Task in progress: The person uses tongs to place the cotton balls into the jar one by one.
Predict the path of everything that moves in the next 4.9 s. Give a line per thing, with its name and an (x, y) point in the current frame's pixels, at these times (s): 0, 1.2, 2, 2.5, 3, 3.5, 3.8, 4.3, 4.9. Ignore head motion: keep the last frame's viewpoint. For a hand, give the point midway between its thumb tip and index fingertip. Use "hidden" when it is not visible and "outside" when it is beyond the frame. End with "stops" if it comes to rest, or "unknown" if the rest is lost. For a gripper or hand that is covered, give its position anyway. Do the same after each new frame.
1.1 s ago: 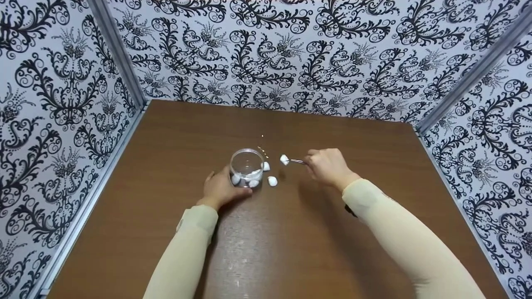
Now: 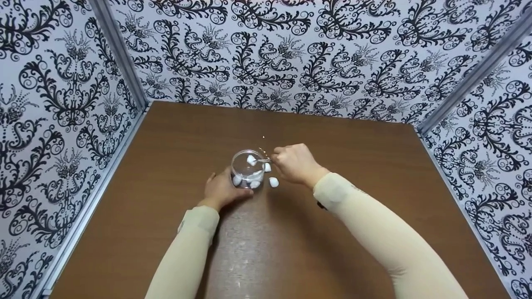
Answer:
small metal tongs: (264, 160) (296, 167) (294, 176) (289, 180) (286, 180) (285, 181) (289, 177) (287, 157) (269, 162)
white cotton ball: (274, 182) (274, 182) (274, 182) (274, 182) (274, 182) (274, 182) (277, 178) (274, 158) (256, 163)
right hand: (280, 164) (307, 172) (305, 180) (301, 184) (298, 185) (298, 187) (301, 181) (298, 162) (280, 165)

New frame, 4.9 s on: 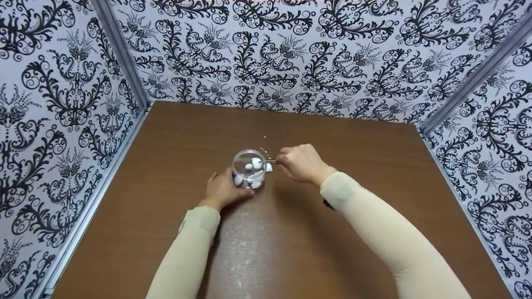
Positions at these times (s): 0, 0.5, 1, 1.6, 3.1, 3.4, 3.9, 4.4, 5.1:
small metal tongs: (270, 162) (271, 162) (282, 158) (287, 166) (295, 160) (294, 155) (273, 159) (272, 162) (280, 159)
white cotton ball: (269, 168) (269, 168) (269, 168) (269, 168) (283, 159) (280, 154) (259, 158) (260, 168) (258, 170)
right hand: (281, 165) (282, 166) (293, 163) (298, 170) (306, 165) (305, 160) (286, 163) (283, 166) (292, 165)

